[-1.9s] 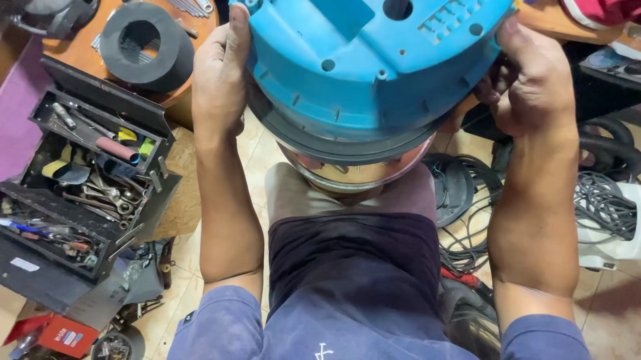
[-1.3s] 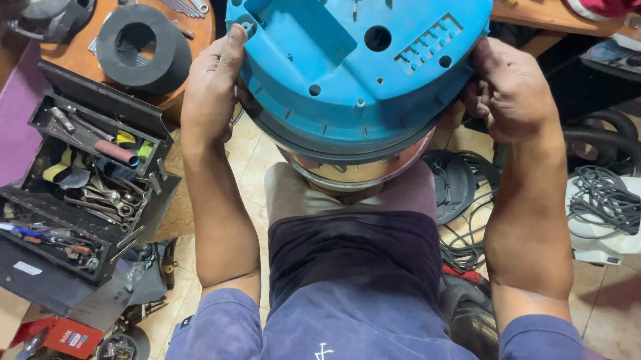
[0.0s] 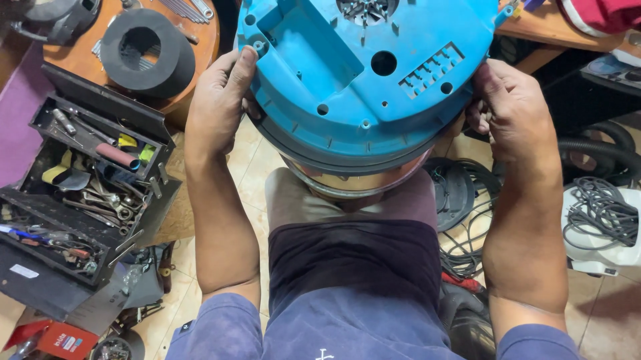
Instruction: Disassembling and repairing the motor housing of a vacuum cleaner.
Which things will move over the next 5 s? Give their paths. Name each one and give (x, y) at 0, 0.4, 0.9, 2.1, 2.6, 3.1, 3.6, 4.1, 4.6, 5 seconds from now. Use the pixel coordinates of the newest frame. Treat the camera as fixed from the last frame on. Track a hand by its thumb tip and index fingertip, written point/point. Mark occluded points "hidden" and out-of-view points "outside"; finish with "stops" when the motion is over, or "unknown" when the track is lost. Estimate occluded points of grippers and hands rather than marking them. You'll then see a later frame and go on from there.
blue plastic motor housing cover: (367, 56) (369, 54) (362, 61) (356, 66) (357, 65) (358, 60) (356, 61) (362, 58) (367, 55) (363, 65)
vacuum canister with grey motor base: (353, 171) (353, 171) (353, 171) (343, 172) (350, 178) (354, 174) (348, 171) (348, 180) (348, 191) (350, 188)
left hand: (247, 56)/(266, 60) (251, 56)/(258, 48) (266, 77)/(242, 39) (264, 63)/(257, 35) (261, 56)/(264, 40) (256, 49)/(262, 38) (256, 50)/(251, 25) (255, 49)/(233, 41) (261, 52)/(228, 36) (270, 58)/(243, 43)
right hand: (482, 66)/(470, 85) (497, 55)/(477, 49) (539, 17)/(483, 7) outside outside/(461, 7) outside outside/(449, 8) outside outside outside

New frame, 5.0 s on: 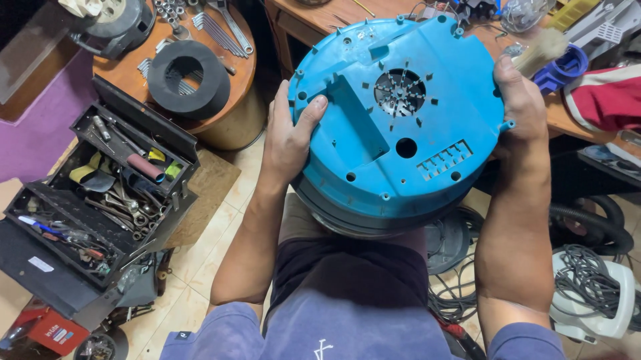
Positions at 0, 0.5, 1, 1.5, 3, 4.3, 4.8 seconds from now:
vacuum canister with grey motor base: (369, 226) (367, 216) (370, 216) (376, 219) stops
left hand: (319, 103)/(292, 81) (315, 93)/(295, 73) (315, 92)/(304, 72) (314, 95)/(306, 77) (311, 81)/(313, 90) (310, 80)/(314, 87) (308, 72)/(314, 83)
right hand: (510, 61)/(486, 74) (501, 65)/(485, 79) (500, 63)/(494, 89) (505, 59)/(490, 85) (504, 58)/(488, 72) (520, 60)/(511, 66) unknown

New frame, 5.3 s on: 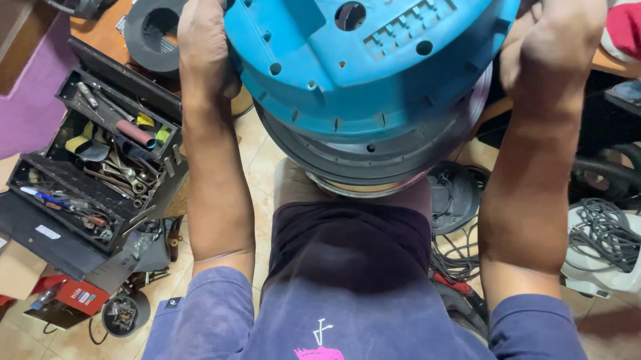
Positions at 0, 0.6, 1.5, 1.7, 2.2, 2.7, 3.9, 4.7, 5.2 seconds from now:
blue plastic motor housing cover: (366, 42) (357, 49) (362, 52) (362, 50) (363, 51) (359, 55) (360, 60) (353, 51) (350, 53)
left hand: outside/(233, 16) (220, 1)/(236, 31) (223, 4)/(239, 33) (220, 3)/(236, 31) outside/(238, 24) (221, 2)/(238, 25) (223, 6)/(238, 26) outside/(219, 18) outside/(218, 19)

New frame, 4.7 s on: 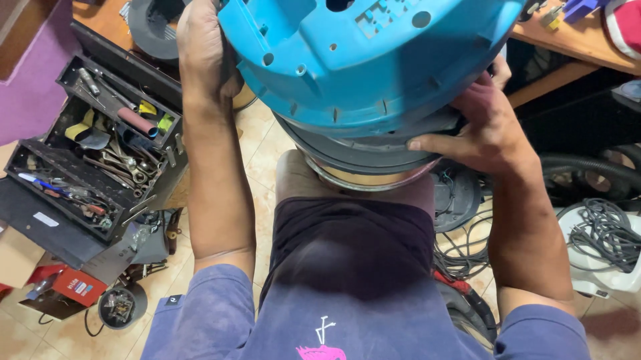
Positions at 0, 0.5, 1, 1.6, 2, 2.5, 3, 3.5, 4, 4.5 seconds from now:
blue plastic motor housing cover: (365, 44) (361, 46) (348, 34) (362, 36) (408, 40) (401, 52) (409, 34) (412, 22) (406, 43) (403, 46)
vacuum canister with grey motor base: (371, 154) (371, 153) (380, 142) (383, 161) (371, 174) stops
left hand: outside/(229, 6) outside/(228, 7) outside/(216, 5) outside (268, 1)/outside (285, 10)/(293, 14) outside outside (268, 24)/outside (274, 27)/(268, 3)
right hand: (417, 148)/(423, 98) (411, 152)/(423, 104) (411, 159)/(421, 120) (439, 179)/(452, 119) (584, 75)/outside (538, 95)/(532, 23) (577, 74)/(558, 13) (568, 52)/(542, 21) (546, 63)/(528, 32) (541, 59)/(530, 14)

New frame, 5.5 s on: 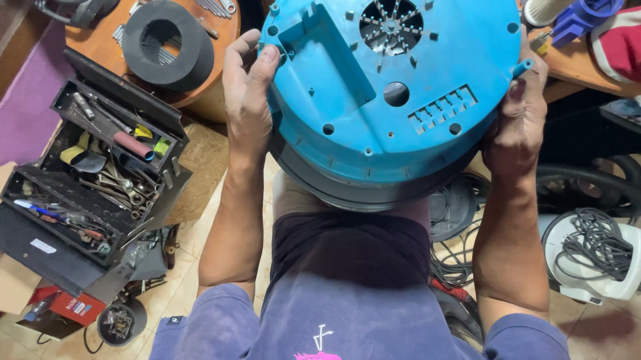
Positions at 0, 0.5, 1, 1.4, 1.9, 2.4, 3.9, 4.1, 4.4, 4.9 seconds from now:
blue plastic motor housing cover: (391, 70) (389, 68) (398, 62) (336, 39) (333, 31) (282, 15) (260, 21) (244, 19) (247, 20) (295, 14)
bunch of coloured motor wires: hidden hidden hidden (437, 75) (438, 62) (439, 51) hidden outside outside (408, 43)
left hand: (267, 59)/(260, 33) (267, 55)/(260, 30) (232, 25)/(248, 5) (158, 2)/outside (179, 37)/(195, 27) (148, 76)/(163, 69) (118, 104)/(136, 105) (126, 103)/(144, 105) (140, 101)/(157, 105) (152, 101)/(169, 107)
right hand: (519, 82)/(513, 33) (516, 81)/(508, 32) (573, 70)/(576, 7) outside outside (475, 24)/(470, 11) outside outside outside outside

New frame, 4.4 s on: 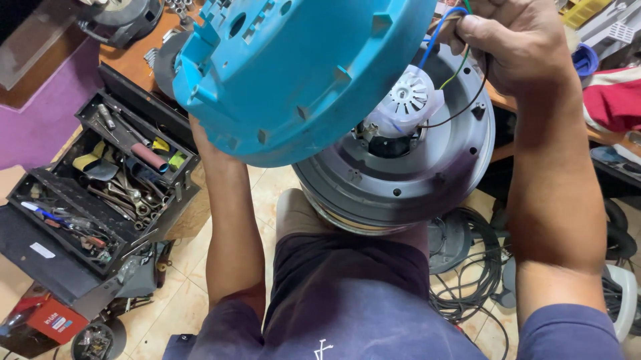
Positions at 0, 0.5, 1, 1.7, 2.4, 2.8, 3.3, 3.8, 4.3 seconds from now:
blue plastic motor housing cover: (298, 64) (341, 63) (349, 72) (382, 79) (407, 89) (433, 110) (428, 110) (430, 115) (405, 108)
bunch of coloured motor wires: (456, 45) (450, 99) hidden hidden hidden hidden hidden hidden hidden
left hand: (193, 122)/(206, 127) (203, 123)/(216, 130) (211, 113)/(224, 124) (248, 78)/(261, 95) (268, 72)/(286, 67) (302, 76)/(313, 58) (302, 73)/(325, 60) (302, 74)/(318, 56) (264, 66)/(282, 63)
right hand: (469, 28)/(457, 16) (425, 25)/(414, 26) (440, 62)/(429, 59) (487, 62)/(474, 54) (587, 44)/(553, 62) (564, 112)/(548, 83) (584, 108)/(541, 72) (576, 103)/(553, 103) (555, 130)/(554, 94)

